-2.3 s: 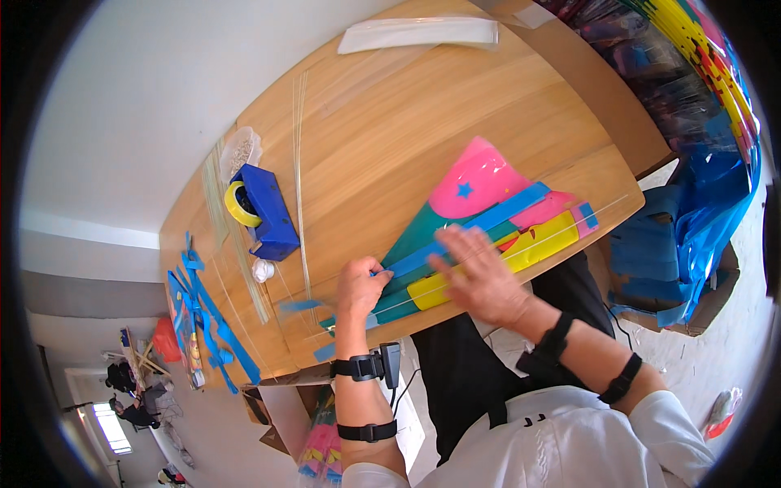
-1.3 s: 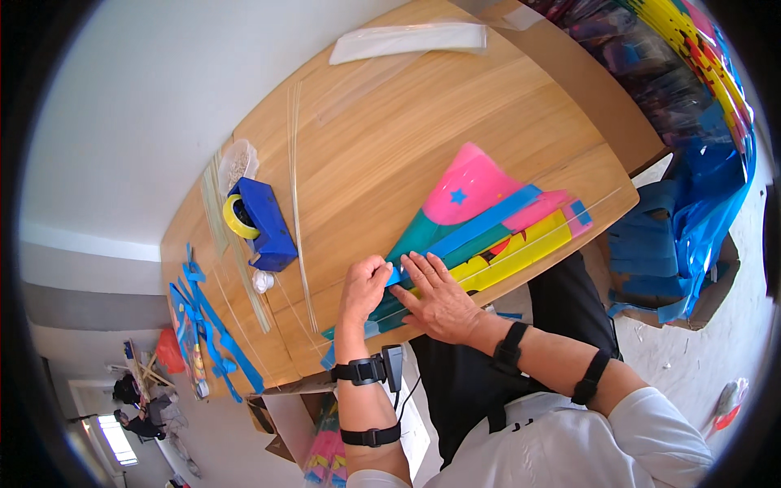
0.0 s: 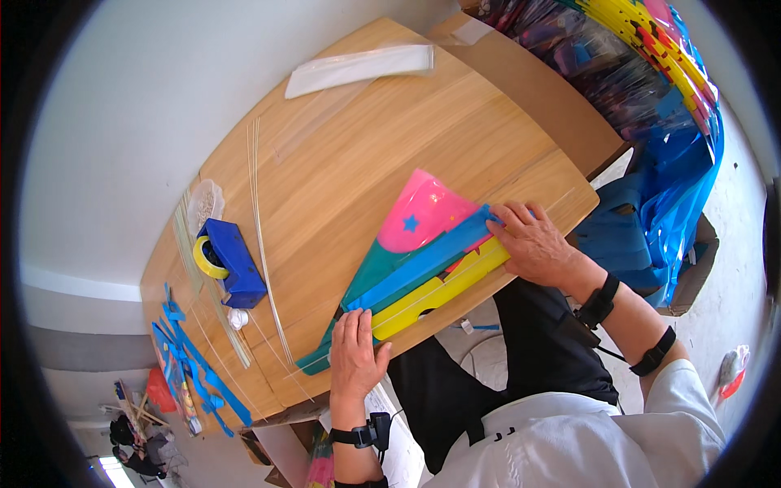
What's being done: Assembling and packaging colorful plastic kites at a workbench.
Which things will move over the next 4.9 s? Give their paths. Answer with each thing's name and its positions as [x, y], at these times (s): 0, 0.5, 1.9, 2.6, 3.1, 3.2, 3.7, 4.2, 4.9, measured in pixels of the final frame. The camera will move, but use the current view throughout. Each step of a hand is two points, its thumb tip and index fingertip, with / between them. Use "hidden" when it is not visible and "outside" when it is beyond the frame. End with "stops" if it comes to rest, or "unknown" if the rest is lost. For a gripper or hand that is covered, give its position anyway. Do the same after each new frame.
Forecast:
teal, pink and yellow cartoon kite: [421, 274] [410, 263] [391, 236] [298, 246] [278, 288] [286, 288] [351, 421] [336, 412] [358, 399]
long clear plastic sleeve: [323, 116] [323, 116] [323, 116] [323, 116] [348, 106] [351, 112] [420, 158] [427, 149] [432, 156]
left hand: [384, 342]/[368, 314] [357, 305]/[351, 294] [333, 254]/[319, 248] [339, 317]/[339, 315] [330, 375]/[328, 378] [331, 383]/[329, 384] outside/[345, 483] [329, 475]/[328, 472] [340, 463]/[335, 463]
right hand: [505, 258]/[495, 222] [481, 216]/[488, 211] [441, 227]/[446, 218] [359, 215]/[360, 203] [315, 167]/[309, 138] [330, 179]/[319, 151] [406, 268]/[404, 235] [390, 268]/[396, 238] [396, 297]/[393, 284]

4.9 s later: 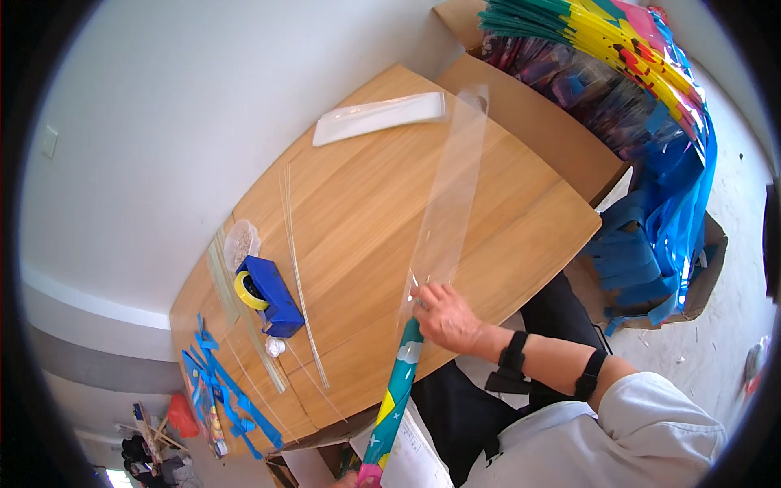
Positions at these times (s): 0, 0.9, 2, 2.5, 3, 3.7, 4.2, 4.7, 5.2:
teal, pink and yellow cartoon kite: [389, 415] [309, 308] [369, 284] [364, 288] [336, 246] stops
long clear plastic sleeve: [449, 198] [247, 216] [331, 219] [336, 233] [343, 246] [354, 251] [358, 254] stops
left hand: [370, 478]/[364, 478] [374, 358]/[349, 358] [399, 316]/[378, 308] [475, 414]/[472, 400] [422, 358]/[388, 358] [404, 347]/[414, 354] [410, 350]/[412, 355] stops
right hand: [423, 324]/[420, 312] [380, 394]/[366, 383] [395, 320]/[390, 309] [394, 305]/[388, 294] [409, 335]/[400, 321] [425, 352]/[423, 348] [418, 355]/[421, 351] [434, 346]/[437, 343] [421, 355]/[423, 351]

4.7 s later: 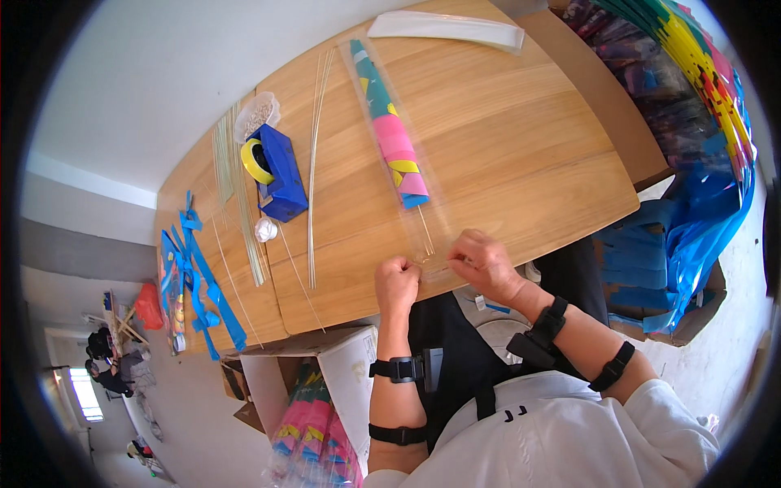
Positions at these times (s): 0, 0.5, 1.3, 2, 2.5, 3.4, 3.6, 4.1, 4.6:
left hand: [413, 268]/[414, 273] [415, 268]/[415, 273] [420, 275]/[418, 281] [420, 281]/[430, 253] [427, 277]/[424, 263] [421, 261]/[418, 266] [421, 262]/[417, 267] [444, 271]/[414, 243] [434, 180]/[407, 177]
right hand: [449, 267]/[453, 264] [429, 275]/[433, 271] [509, 287]/[509, 284] [478, 260]/[457, 246] [482, 265]/[470, 251] [461, 248]/[466, 238] [462, 249]/[467, 238] [467, 275]/[462, 232] [459, 248]/[462, 241]

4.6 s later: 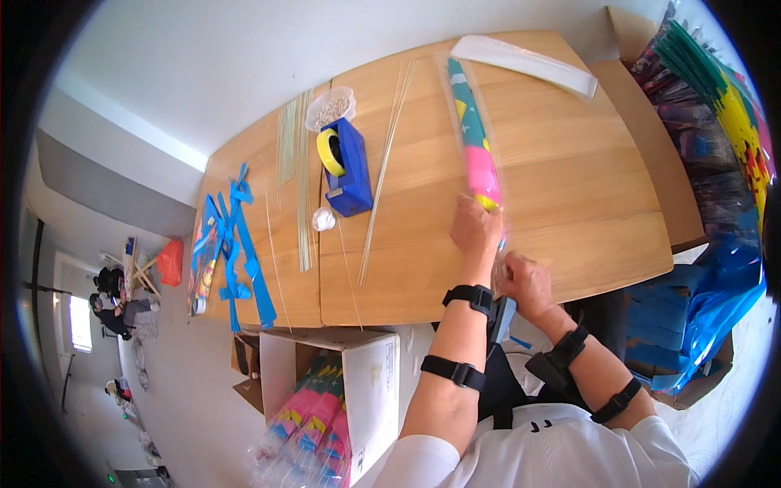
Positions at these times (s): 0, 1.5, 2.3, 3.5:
left hand: [496, 207]/[471, 200] [264, 442]/[256, 442] [409, 345]/[407, 326] [518, 225]/[527, 215]
right hand: [506, 277]/[511, 270] [678, 199]/[678, 202] [754, 166]/[758, 163] [670, 242]/[674, 224]

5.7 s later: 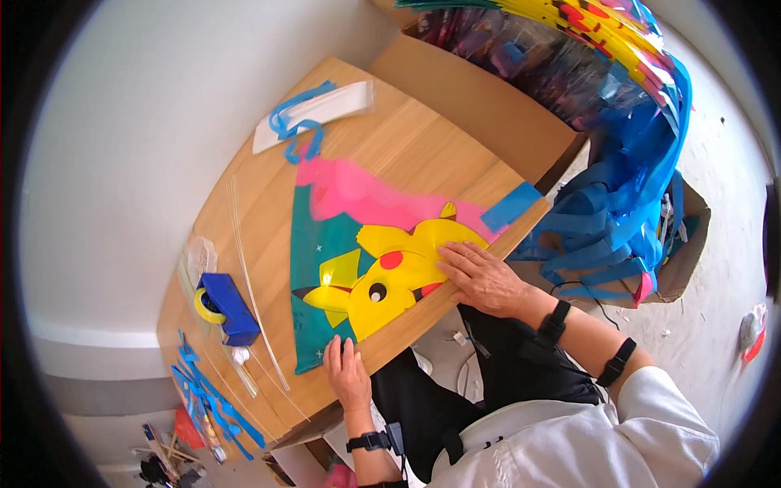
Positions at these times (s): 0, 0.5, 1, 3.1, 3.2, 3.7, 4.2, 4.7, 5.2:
left hand: [355, 357]/[349, 344] [331, 356]/[296, 351] [518, 207]/[500, 190] [310, 392]/[312, 363] [247, 405]/[245, 387] [441, 240]/[427, 214] [474, 257]/[468, 249] [414, 276]/[411, 274] [404, 284]/[398, 285]
right hand: [455, 298]/[442, 267] [468, 306]/[462, 253] [472, 302]/[460, 257] [478, 286]/[467, 261] [474, 298]/[464, 262] [475, 300]/[463, 262] [480, 297]/[467, 263] [482, 279]/[462, 256] [482, 270]/[484, 224]

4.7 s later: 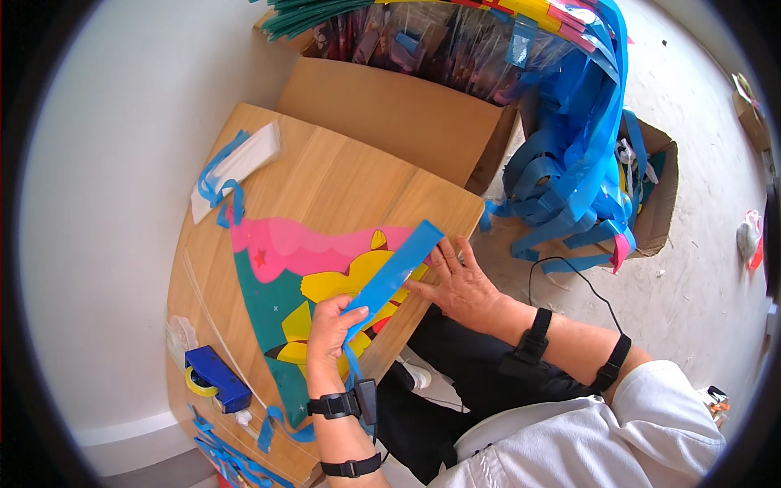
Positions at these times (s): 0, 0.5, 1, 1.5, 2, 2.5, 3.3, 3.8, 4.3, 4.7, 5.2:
teal, pink and yellow cartoon kite: [330, 299] [329, 298] [325, 303] [330, 299] [320, 312] [323, 309] [315, 317] [303, 328] [319, 311] [316, 315] [311, 318]
left hand: [367, 311]/[364, 309] [361, 319]/[357, 321] [319, 383]/[316, 382] [326, 392]/[315, 389] [313, 394]/[301, 382] [317, 394]/[310, 402] [304, 413]/[301, 412] [297, 357]/[270, 328] [339, 389]/[312, 379] [339, 389]/[313, 376] [354, 379]/[314, 375]
right hand: [437, 295]/[407, 279] [431, 289]/[419, 244] [424, 296]/[413, 240] unknown

